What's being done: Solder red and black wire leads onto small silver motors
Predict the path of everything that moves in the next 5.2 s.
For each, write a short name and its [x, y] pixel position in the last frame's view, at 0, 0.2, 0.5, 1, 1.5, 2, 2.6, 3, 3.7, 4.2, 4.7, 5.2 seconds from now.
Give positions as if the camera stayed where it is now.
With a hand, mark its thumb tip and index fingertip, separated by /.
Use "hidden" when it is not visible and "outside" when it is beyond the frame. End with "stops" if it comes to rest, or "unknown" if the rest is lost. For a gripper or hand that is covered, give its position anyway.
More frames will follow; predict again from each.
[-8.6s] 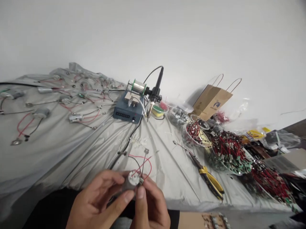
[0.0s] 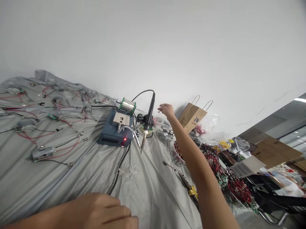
small silver motor: hidden hidden [127, 190] [131, 173] [123, 163] [122, 158] [123, 156] [122, 155] [123, 155] [126, 156] [129, 156] [131, 155]
right hand: [156, 105]/[158, 106] [163, 115]/[160, 118] [154, 138]/[152, 135] [149, 146]/[147, 146] [146, 148]/[144, 146] [147, 146]/[146, 144] [149, 146]/[147, 146] [150, 146]/[148, 146] [146, 149]/[146, 149] [149, 150]/[148, 150] [148, 153]/[147, 154] [149, 154]/[148, 155]

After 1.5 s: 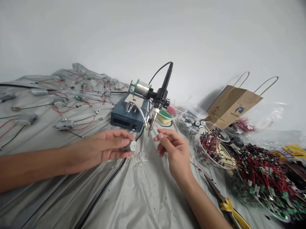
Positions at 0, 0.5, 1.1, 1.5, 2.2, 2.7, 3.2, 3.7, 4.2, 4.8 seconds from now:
small silver motor: [129, 146] [127, 139] [127, 137] [126, 135] [129, 137] [132, 138] [135, 138] [138, 137] stops
red wire lead: [158, 133] [160, 130] [161, 130] [161, 130] [157, 131] [158, 134] [156, 137] stops
left hand: [130, 140]/[131, 139] [127, 135]/[130, 133] [127, 134]/[128, 131] [127, 136]/[127, 130] [129, 133]/[129, 131] [133, 138]/[133, 132] [135, 140]/[136, 132] stops
right hand: [158, 133]/[157, 132] [161, 131]/[160, 130] [163, 133]/[161, 132] [164, 133]/[162, 133] [159, 134]/[159, 135] [162, 136]/[161, 137] [160, 139]/[159, 140] stops

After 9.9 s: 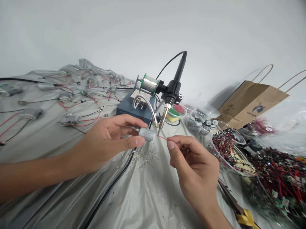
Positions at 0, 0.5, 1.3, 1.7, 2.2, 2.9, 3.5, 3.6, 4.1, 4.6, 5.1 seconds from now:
right hand: [169, 141]/[167, 143] [168, 141]/[167, 143] [169, 141]/[167, 142] [169, 141]/[167, 143] [169, 141]/[167, 143] [169, 141]/[168, 142] [168, 141]/[167, 143] [168, 141]/[167, 143] [168, 143]/[167, 143] [171, 141]/[169, 142] [174, 148]/[170, 146]

